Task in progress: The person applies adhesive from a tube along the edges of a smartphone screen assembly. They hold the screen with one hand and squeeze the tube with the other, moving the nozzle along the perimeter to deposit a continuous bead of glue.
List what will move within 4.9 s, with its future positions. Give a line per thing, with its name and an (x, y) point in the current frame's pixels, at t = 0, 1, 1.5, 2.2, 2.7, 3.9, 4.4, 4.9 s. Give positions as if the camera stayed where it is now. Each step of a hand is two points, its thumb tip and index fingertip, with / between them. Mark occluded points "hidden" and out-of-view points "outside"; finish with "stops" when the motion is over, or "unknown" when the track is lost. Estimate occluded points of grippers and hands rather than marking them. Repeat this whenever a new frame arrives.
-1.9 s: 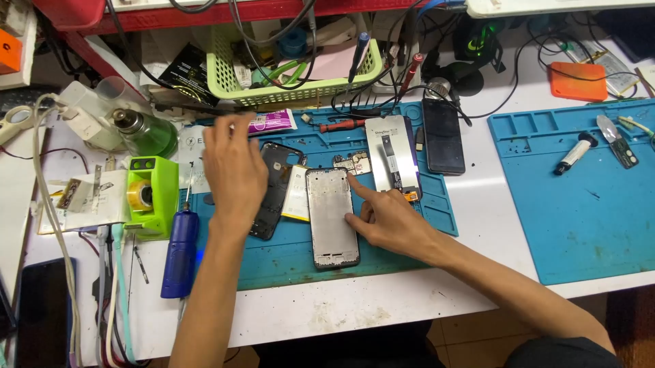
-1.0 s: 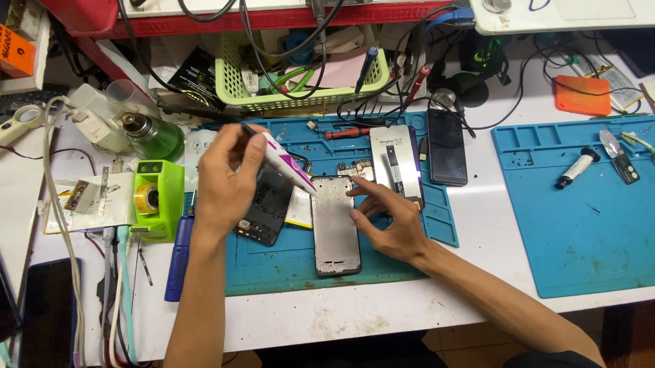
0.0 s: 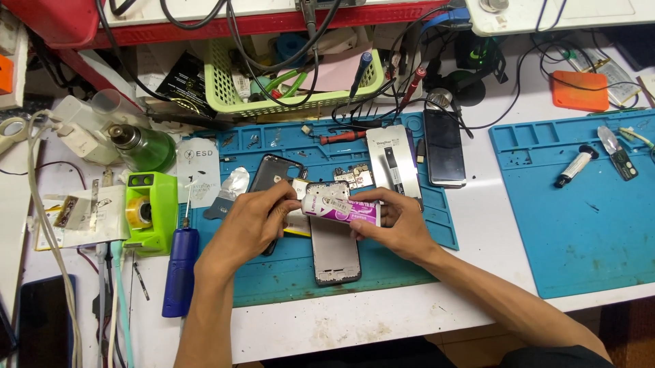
white and purple glue tube: (341, 210) (343, 204) (343, 201) (347, 196) (347, 196) (348, 194) (349, 195) (345, 200)
left hand: (297, 204)/(296, 214) (305, 204)/(302, 202) (294, 198)/(299, 198) (293, 187)/(303, 188) (288, 186)/(293, 188) (289, 184)/(293, 180) (297, 189)/(300, 191) (293, 190)/(294, 204)
right hand: (353, 228)/(351, 198) (357, 218)/(357, 187) (357, 215)/(359, 184) (360, 212)/(362, 181) (359, 212)/(361, 180) (360, 209)/(364, 178) (360, 211)/(364, 180) (362, 214)/(365, 188)

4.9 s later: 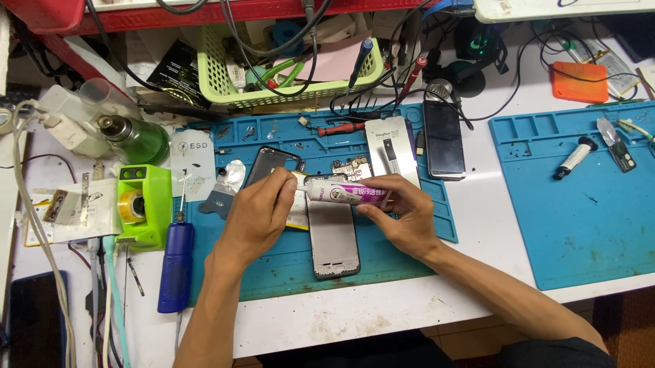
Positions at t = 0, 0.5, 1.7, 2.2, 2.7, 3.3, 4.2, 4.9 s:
left hand: (292, 182)/(293, 196) (294, 179)/(298, 184) (290, 175)/(298, 189) (258, 162)/(272, 193) (239, 156)/(260, 184) (207, 134)/(225, 150) (229, 138)/(235, 145) (237, 142)/(236, 140)

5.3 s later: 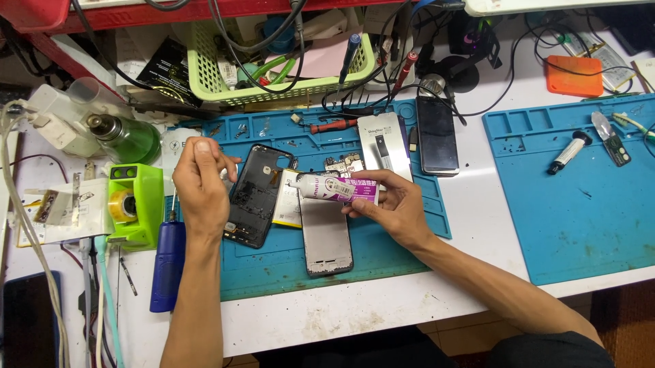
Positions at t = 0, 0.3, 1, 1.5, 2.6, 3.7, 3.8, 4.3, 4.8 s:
white and purple glue tube: (338, 189) (338, 189) (339, 188) (356, 169) (255, 183) (250, 171) (245, 180) (257, 196) (262, 197)
gray smartphone frame with black edges: (325, 224) (325, 224) (325, 224) (325, 224) (326, 216) (338, 217) (341, 220) (342, 225) (342, 226)
left hand: (200, 143)/(223, 157) (233, 142)/(241, 158) (203, 138)/(228, 168) (300, 183)/(292, 143) (268, 179)/(274, 152) (259, 160)/(285, 154) (257, 168)/(279, 163) (281, 184)/(280, 174) (285, 184)/(288, 174)
right hand: (351, 204)/(351, 172) (352, 203)/(352, 172) (351, 202)/(353, 172) (363, 187)/(372, 158) (339, 222)/(350, 173) (365, 170)/(305, 192) (367, 172)/(308, 193) stops

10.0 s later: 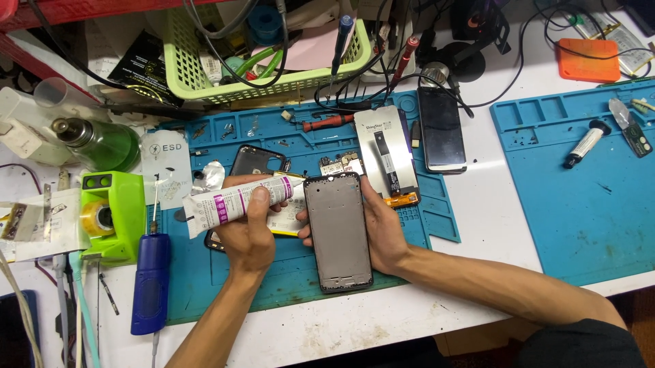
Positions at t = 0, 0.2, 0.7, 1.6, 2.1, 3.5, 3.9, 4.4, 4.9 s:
white and purple glue tube: (238, 202) (237, 202) (241, 202) (238, 203) (240, 202) (235, 189) (234, 189) (239, 194) (241, 193)
left hand: (260, 191)/(268, 181) (259, 189)/(265, 181) (264, 189)/(269, 181) (261, 194)/(266, 185) (262, 192)/(269, 185) (249, 182)/(266, 180) (249, 181)/(266, 179) (257, 189)/(267, 189) (259, 186)/(267, 187)

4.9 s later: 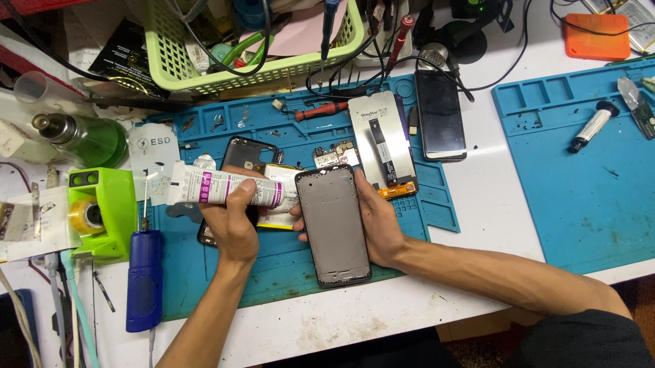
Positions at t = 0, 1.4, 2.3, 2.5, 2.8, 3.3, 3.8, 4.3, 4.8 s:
white and purple glue tube: (228, 189) (227, 189) (224, 188) (226, 188) (224, 189) (237, 194) stops
left hand: (247, 182)/(256, 182) (243, 181)/(254, 176) (238, 182)/(250, 174) (240, 179)/(252, 172) (237, 180)/(251, 173) (257, 188)/(267, 191) (266, 192)/(275, 198) stops
right hand: (355, 168)/(294, 187) (354, 168)/(295, 186) (353, 170)/(295, 185) (353, 169)/(296, 185) (354, 169)/(295, 185) (356, 171)/(301, 183) stops

